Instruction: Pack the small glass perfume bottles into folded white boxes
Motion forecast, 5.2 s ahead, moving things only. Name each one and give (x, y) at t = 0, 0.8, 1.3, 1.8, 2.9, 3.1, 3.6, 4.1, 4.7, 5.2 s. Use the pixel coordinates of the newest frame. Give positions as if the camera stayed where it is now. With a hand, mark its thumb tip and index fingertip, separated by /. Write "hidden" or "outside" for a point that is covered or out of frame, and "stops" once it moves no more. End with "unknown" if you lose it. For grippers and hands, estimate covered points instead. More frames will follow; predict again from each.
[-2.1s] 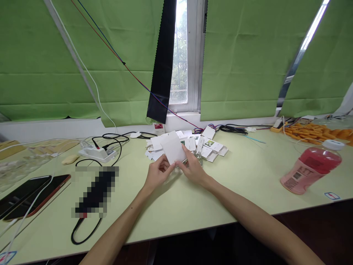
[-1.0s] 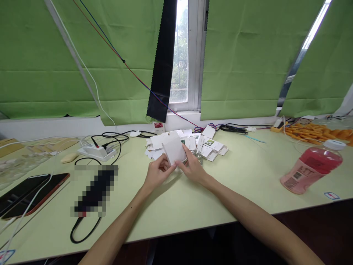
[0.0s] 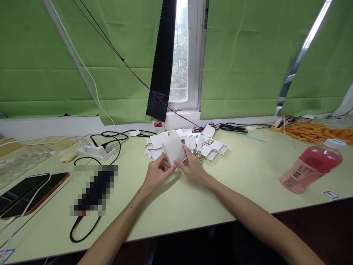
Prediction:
right hand: (176, 161)/(180, 143) (176, 161)/(180, 143) (176, 161)/(180, 142) (177, 160)/(181, 142) (170, 168)/(181, 143) (170, 167)/(181, 143) (170, 167)/(180, 144) (171, 167)/(177, 148) (171, 166)/(176, 151) (171, 166)/(176, 151)

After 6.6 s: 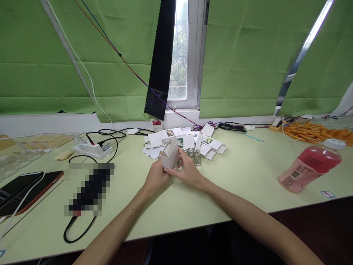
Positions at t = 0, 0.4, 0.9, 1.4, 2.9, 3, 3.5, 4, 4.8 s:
folded white cardboard insert: (169, 155) (170, 154) (171, 153) (175, 149) (173, 150) (174, 149) (180, 145) (178, 146) (177, 148)
left hand: (167, 170)/(172, 168) (168, 170)/(172, 168) (168, 168)/(171, 168) (169, 163)/(171, 159) (171, 165)/(168, 152) (170, 165)/(168, 152) (169, 166)/(167, 152) (165, 167)/(165, 154) (161, 161)/(158, 148)
right hand: (166, 170)/(172, 148) (166, 170)/(171, 149) (168, 168)/(176, 143) (172, 163)/(182, 140) (170, 165)/(179, 141) (171, 163)/(181, 141) (174, 158)/(187, 138) (172, 159)/(185, 140) (172, 161)/(182, 141)

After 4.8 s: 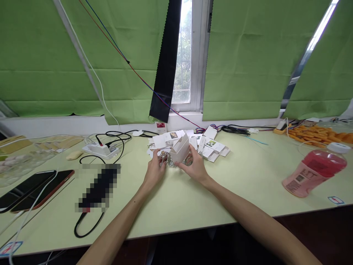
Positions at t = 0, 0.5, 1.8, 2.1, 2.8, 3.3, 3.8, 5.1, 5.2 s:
folded white cardboard insert: (180, 149) (180, 149) (208, 135) (208, 134) (208, 134) (204, 136) (192, 146) (195, 143) (195, 143)
white cardboard box with flaps: hidden hidden (188, 143) (191, 142) (191, 136) (176, 123) (172, 152) (175, 149) (175, 149)
left hand: (165, 162)/(162, 149) (168, 162)/(165, 150) (182, 148)/(183, 144) (187, 150)/(191, 139) (188, 146)/(193, 127) (175, 122)/(166, 108) (168, 140)/(174, 138) (171, 158)/(180, 144) (175, 157)/(179, 144)
right hand: (176, 163)/(186, 142) (176, 163)/(186, 142) (201, 142)/(218, 129) (201, 142)/(218, 128) (200, 142)/(217, 129) (197, 144)/(214, 130) (187, 155)/(199, 137) (186, 153)/(196, 140) (186, 154)/(197, 140)

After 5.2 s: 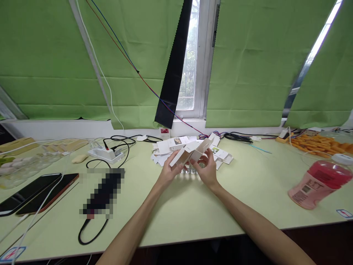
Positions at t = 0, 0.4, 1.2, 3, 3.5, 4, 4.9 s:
folded white cardboard insert: (201, 149) (200, 149) (201, 150) hidden hidden hidden (199, 163)
left hand: (183, 163)/(186, 150) (178, 155)/(184, 152) (174, 151)/(182, 157) (188, 163)/(192, 163) stops

